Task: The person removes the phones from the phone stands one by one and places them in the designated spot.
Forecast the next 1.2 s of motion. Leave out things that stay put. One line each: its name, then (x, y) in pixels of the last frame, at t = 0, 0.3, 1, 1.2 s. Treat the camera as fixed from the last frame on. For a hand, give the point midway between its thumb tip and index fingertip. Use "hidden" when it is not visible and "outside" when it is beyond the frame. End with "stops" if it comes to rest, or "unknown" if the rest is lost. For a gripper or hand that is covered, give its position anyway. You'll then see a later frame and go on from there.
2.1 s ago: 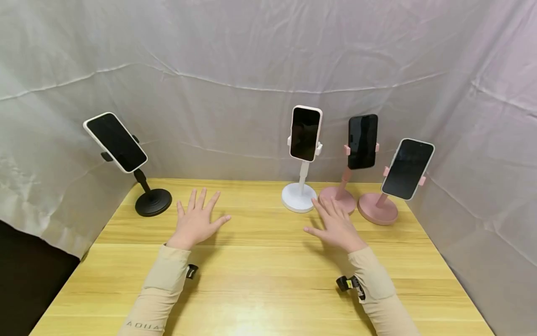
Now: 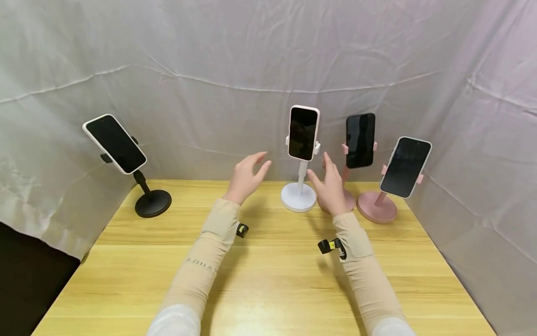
left hand: (270, 157) (277, 150) (286, 138) (288, 137)
right hand: (318, 161) (317, 157) (316, 152) (317, 150)

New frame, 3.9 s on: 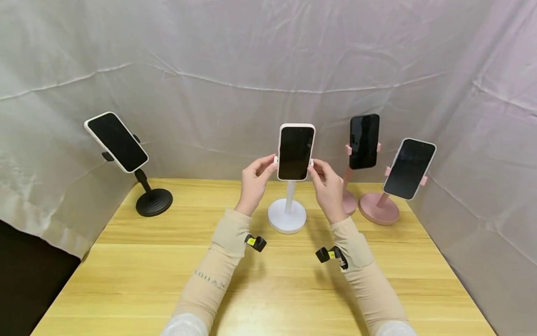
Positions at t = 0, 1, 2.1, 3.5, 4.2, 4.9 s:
white phone stand: (290, 192) (288, 196) (285, 202) (289, 197) stops
right hand: (311, 165) (309, 158) (293, 140) (299, 140) stops

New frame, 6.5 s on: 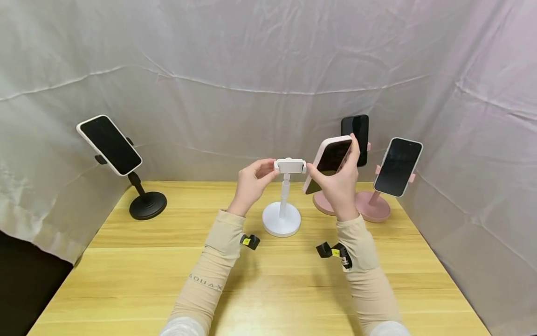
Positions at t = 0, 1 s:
phone in pale pink case: (328, 163) (357, 201)
white phone stand: (284, 195) (284, 181)
left hand: (279, 167) (280, 153)
right hand: (330, 150) (358, 189)

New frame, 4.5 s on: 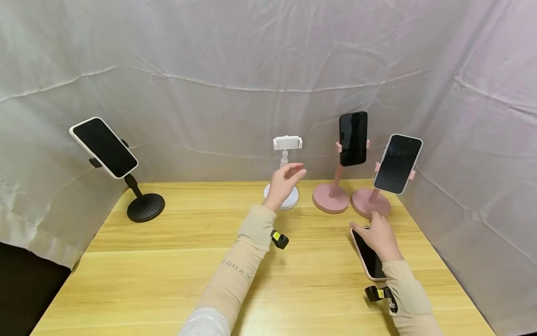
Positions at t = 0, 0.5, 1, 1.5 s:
left hand: (305, 168) (319, 162) (327, 157) (337, 151)
right hand: (362, 216) (355, 190) (356, 164) (364, 145)

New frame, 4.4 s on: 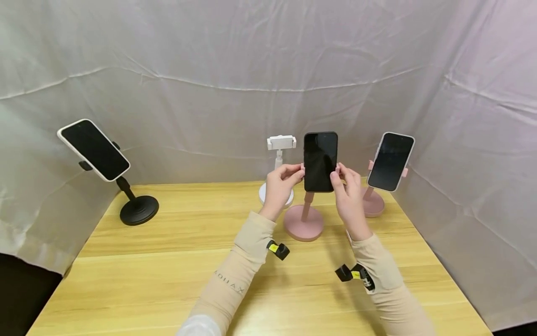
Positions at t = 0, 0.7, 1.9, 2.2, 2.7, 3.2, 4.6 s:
black phone: (321, 162) (299, 164) (290, 164) stops
pink phone stand: (308, 201) (290, 203) (283, 203) stops
left hand: (305, 170) (284, 172) (275, 173) stops
right hand: (337, 168) (315, 171) (300, 158) (295, 151) (288, 149) stops

